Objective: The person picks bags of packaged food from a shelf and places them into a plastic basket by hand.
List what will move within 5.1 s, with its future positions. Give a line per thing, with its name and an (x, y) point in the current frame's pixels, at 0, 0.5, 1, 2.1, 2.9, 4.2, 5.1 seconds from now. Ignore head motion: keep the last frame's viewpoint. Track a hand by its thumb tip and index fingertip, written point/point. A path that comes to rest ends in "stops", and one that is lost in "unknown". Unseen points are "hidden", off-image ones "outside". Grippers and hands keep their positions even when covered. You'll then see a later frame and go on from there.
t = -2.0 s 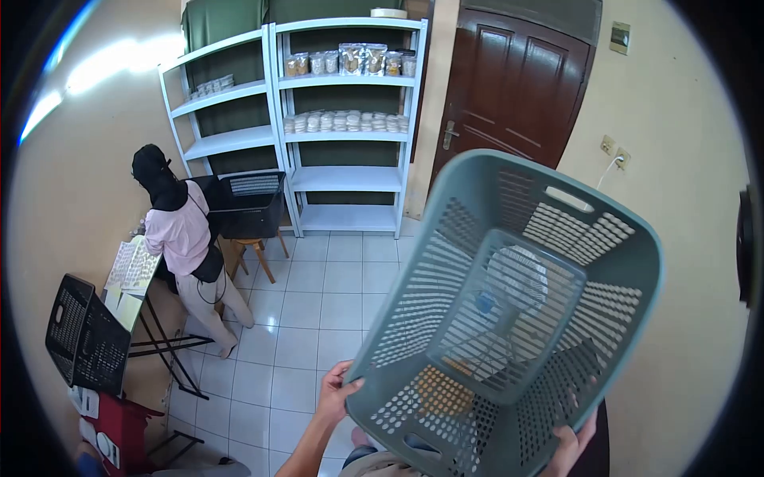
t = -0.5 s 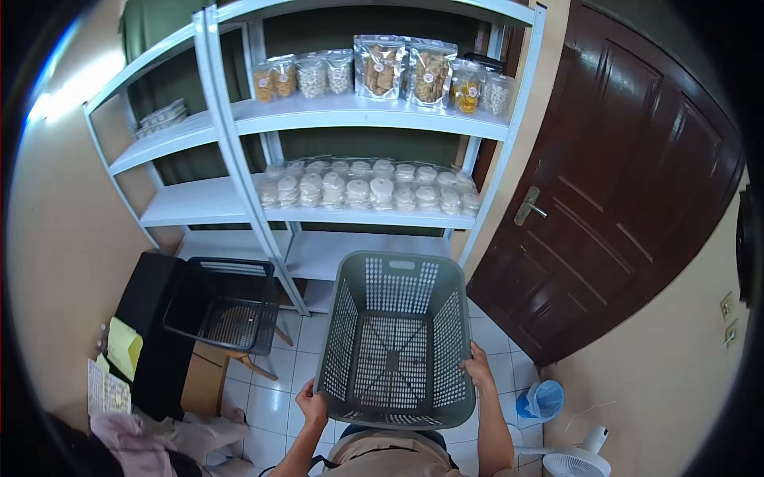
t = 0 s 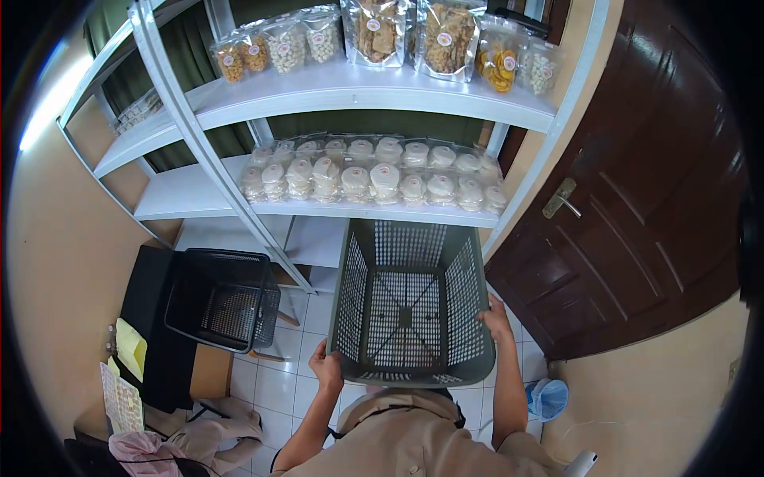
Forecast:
green plastic basket: (408, 308) (426, 288) (423, 284) (427, 277) stops
bunch of white cracker bags: (442, 188) (442, 188) (442, 188) (440, 258) (404, 301) (414, 293) hidden
bag of round white crackers: (494, 198) (494, 198) (494, 198) (494, 198) (494, 198) (477, 223) (472, 279)
left hand: (337, 354)/(332, 337) (367, 329)/(362, 313) (367, 299)/(360, 293) (442, 259)/(445, 258) (406, 301)/(390, 287) (441, 237)/(446, 247) (409, 294)/(404, 302)
right hand: (479, 318)/(476, 294) (491, 282)/(490, 270) (491, 206)/(504, 177) (456, 274)/(458, 257) (448, 321)/(448, 314) (474, 235)/(481, 217) (470, 285)/(475, 277)

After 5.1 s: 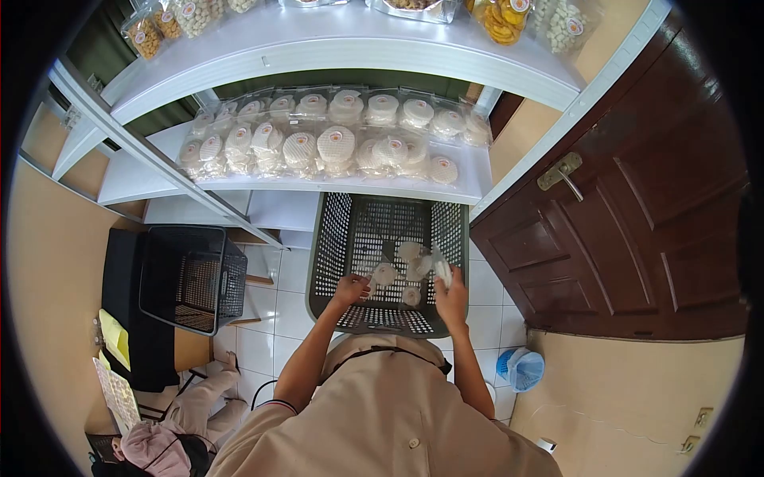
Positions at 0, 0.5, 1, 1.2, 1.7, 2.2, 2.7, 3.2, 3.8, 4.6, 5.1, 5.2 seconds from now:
bag of round white crackers: (442, 270) (467, 297) (457, 290) (459, 275) (456, 277) (452, 285) (423, 263) (405, 265) stops
bag of round white crackers: (412, 253) (407, 245) (399, 227) (363, 214) (353, 242) (358, 260) (366, 274) hidden hidden hidden hidden hidden
bag of round white crackers: (443, 171) (443, 171) (443, 171) (443, 171) (443, 171) (443, 171) (443, 171) (443, 193) (379, 257) (379, 257) hidden hidden
bunch of white cracker bags: (412, 151) (412, 151) (412, 151) (412, 151) (412, 151) (412, 151) (412, 151) (412, 151) (412, 151) (421, 158) (450, 239) (454, 241)
bag of round white crackers: (389, 150) (389, 150) (389, 150) (389, 150) (389, 150) (389, 150) (389, 150) (389, 150) (379, 150) (371, 154) (374, 148) (374, 162)
left hand: (371, 276)/(367, 283) (404, 276)/(410, 249) (396, 244)/(395, 234) (366, 233)/(362, 230) (368, 263)/(367, 255) (356, 268)/(353, 270) (370, 289)/(359, 282) (379, 238)/(377, 226) (392, 169)/(400, 147) (387, 192)/(381, 175) (377, 169)/(377, 161) (371, 180)/(369, 174)
right hand: (439, 277)/(447, 266) (464, 305)/(470, 297) (456, 303)/(462, 293) (457, 288)/(462, 281) (455, 286)/(458, 280) (451, 295)/(454, 289) (432, 280)/(440, 269) (445, 216)/(447, 194) (430, 179)/(430, 172) (437, 177)/(438, 181) (469, 246)/(473, 255) (471, 245)/(475, 255)

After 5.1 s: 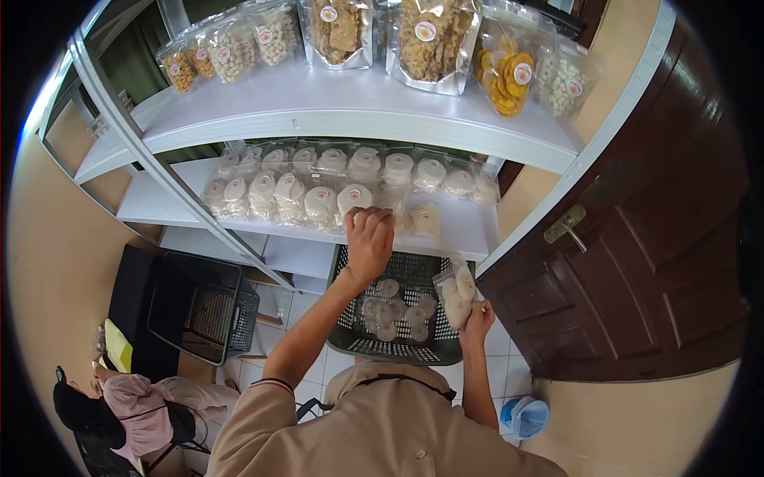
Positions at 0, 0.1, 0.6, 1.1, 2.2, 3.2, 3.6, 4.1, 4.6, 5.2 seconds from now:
bunch of white cracker bags: (456, 295) (460, 296) (447, 340) (422, 326) hidden hidden hidden hidden hidden hidden
bag of round white crackers: (389, 210) (389, 224) (405, 300) (383, 308) hidden hidden hidden hidden hidden hidden
bag of round white crackers: (425, 221) (425, 221) (425, 221) (426, 220) (429, 302) (415, 283) (415, 283) (415, 283) (415, 283) hidden
bag of round white crackers: hidden hidden (390, 217) (392, 214) (398, 229) (380, 313) (391, 307) hidden hidden hidden
bunch of white cracker bags: (485, 188) (485, 188) (485, 188) (485, 188) (485, 188) (480, 181) (480, 188) (470, 191) (460, 222) (449, 282)
bunch of white cracker bags: (458, 182) (458, 182) (458, 182) (458, 182) (458, 182) (458, 182) (458, 182) (452, 189) (445, 204) (391, 269)
left hand: (391, 230)/(391, 223) (385, 241)/(384, 235) (393, 289)/(388, 286) (406, 240)/(408, 205) (419, 268)/(418, 239) (388, 325)/(386, 312) (400, 312)/(400, 300) (454, 199)/(446, 210) (459, 209)/(444, 212) (395, 272)/(393, 265)
right hand: (474, 300)/(478, 309) (476, 299)/(480, 309) (451, 312)/(455, 318) (426, 251)/(436, 230) (435, 288)/(444, 287) (464, 207)/(477, 170) (470, 211)/(477, 187) (462, 216)/(476, 189) (461, 244)/(473, 213) (440, 297)/(456, 273)

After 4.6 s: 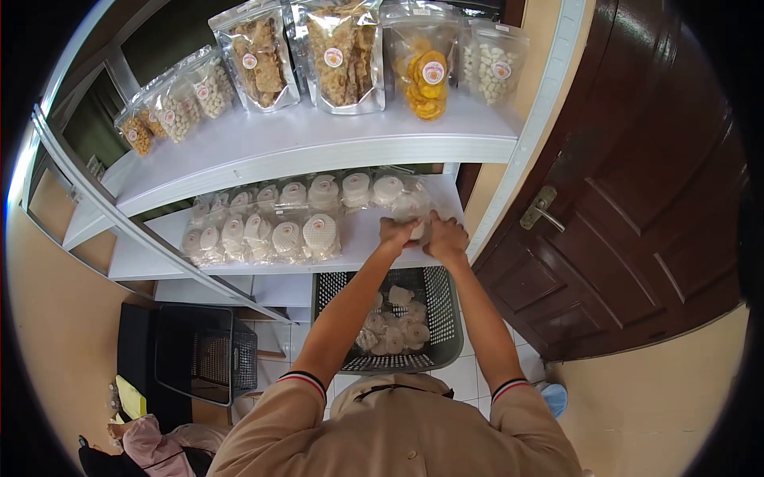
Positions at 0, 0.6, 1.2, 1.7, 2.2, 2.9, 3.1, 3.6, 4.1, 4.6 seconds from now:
bunch of white cracker bags: (424, 230) (422, 291) (433, 297) (429, 299) (398, 319) (391, 314) hidden hidden hidden hidden
bunch of white cracker bags: (408, 215) (363, 288) (354, 330) (358, 334) (355, 340) (361, 328) hidden hidden hidden hidden
bag of round white crackers: hidden (403, 238) (403, 238) (403, 238) (403, 238) (403, 242) (389, 290) (382, 315) hidden hidden
bunch of white cracker bags: (388, 191) (388, 191) (388, 191) (388, 191) (388, 191) (388, 191) (388, 191) (389, 194) (390, 296) (399, 307)
left hand: (420, 217)/(408, 223) (367, 292)/(366, 285) (362, 334)/(358, 327) (365, 339)/(361, 330) (365, 351)/(353, 322) (369, 319)/(359, 306) (360, 303)/(355, 299) (368, 304)/(363, 298) (372, 286)/(385, 286) (376, 301)/(380, 299)
right hand: (429, 251)/(436, 218) (415, 308)/(427, 282) (426, 294)/(433, 286) (424, 303)/(432, 291) (405, 321)/(414, 304) (403, 275)/(405, 248) (391, 297)/(396, 276) (397, 212)/(392, 184) (405, 309)/(406, 283) (398, 320)/(407, 299)

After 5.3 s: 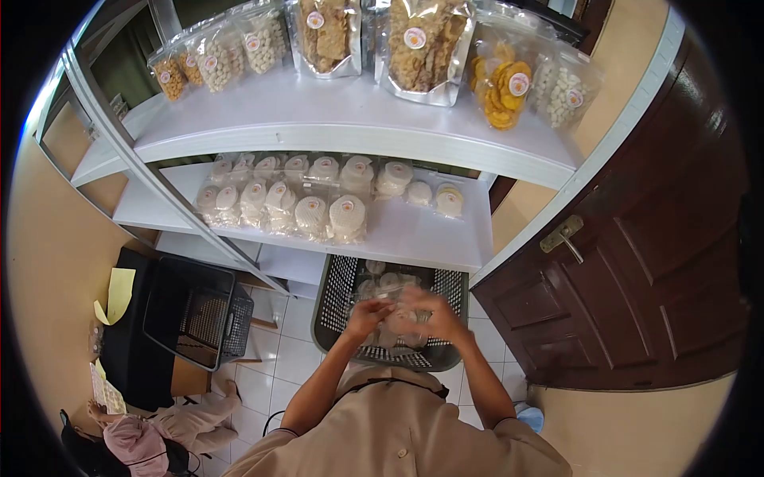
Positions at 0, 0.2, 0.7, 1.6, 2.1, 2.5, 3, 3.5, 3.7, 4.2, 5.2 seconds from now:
bag of round white crackers: (449, 200) (449, 200) (399, 276) (395, 296) hidden hidden hidden hidden hidden hidden hidden
bag of round white crackers: (419, 193) (419, 193) (419, 193) (412, 213) hidden hidden hidden hidden hidden hidden hidden
bunch of white cracker bags: (394, 179) (394, 179) (394, 179) (394, 179) (402, 191) (399, 297) (384, 303) (377, 302) (386, 304) (384, 311) hidden
bag of round white crackers: hidden hidden hidden hidden hidden (387, 185) (387, 185) (387, 185) (387, 185) (394, 208) hidden
bunch of white cracker bags: (347, 217) (347, 217) (347, 217) (347, 217) (347, 217) (347, 217) (347, 217) (347, 217) (347, 217) (347, 217) (376, 234)
left hand: (391, 308)/(393, 306) (384, 312)/(380, 308) (401, 287)/(409, 286) (381, 302)/(370, 293) (381, 285)/(386, 288) (392, 279)/(405, 281) (379, 306)/(383, 301) (378, 297)/(380, 296) (364, 293)/(352, 293) (351, 289)/(350, 291) (333, 253)/(336, 258)
right hand: (407, 321)/(406, 307) (433, 230)/(442, 216) (409, 279)/(416, 275) (397, 227)/(407, 206) (415, 208)/(414, 186) (414, 304)/(416, 284) (404, 317)/(404, 308) (391, 308)/(390, 302) (403, 302)/(409, 294) (390, 229)/(393, 203) (370, 231)/(391, 222)

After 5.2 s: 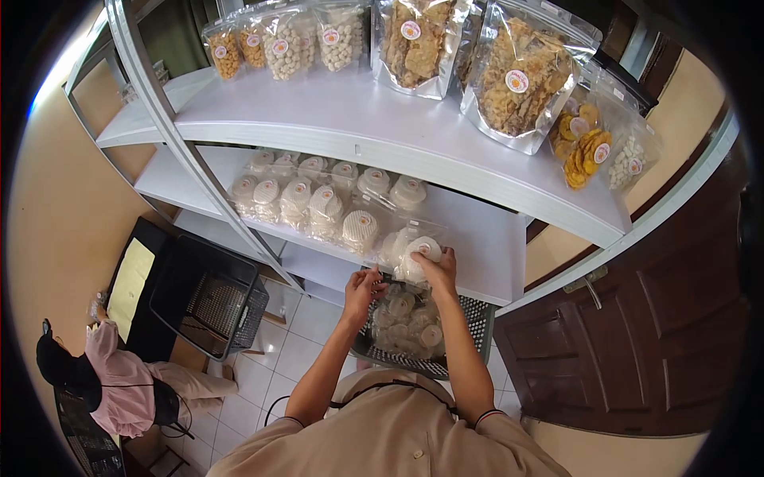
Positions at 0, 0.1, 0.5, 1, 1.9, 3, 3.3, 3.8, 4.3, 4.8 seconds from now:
bunch of white cracker bags: (419, 256) (427, 264) (445, 324) (453, 328) (441, 332) hidden hidden hidden hidden hidden
bunch of white cracker bags: (359, 229) (359, 229) (359, 229) (359, 229) (359, 229) (362, 230) (388, 251) (454, 310) (462, 334) (456, 332)
bunch of white cracker bags: hidden hidden hidden hidden hidden hidden (353, 236) (358, 232) (374, 247) (400, 276)
left hand: (374, 269)/(375, 274) (381, 266)/(380, 273) (399, 259)/(388, 271) (402, 267)/(396, 274) (410, 284)/(410, 260) (367, 234)/(342, 219) (377, 254)/(368, 246) (361, 256)/(360, 231) (386, 260)/(372, 240) (405, 273)/(395, 257)
right hand: (415, 253)/(435, 246) (424, 263)/(439, 254) (451, 324)/(452, 316) (460, 324)/(465, 319) (452, 326)/(453, 328) (376, 227)/(388, 232) (381, 239)/(397, 234) (469, 301)/(457, 298) (466, 333)/(465, 330) (470, 326)/(469, 323)

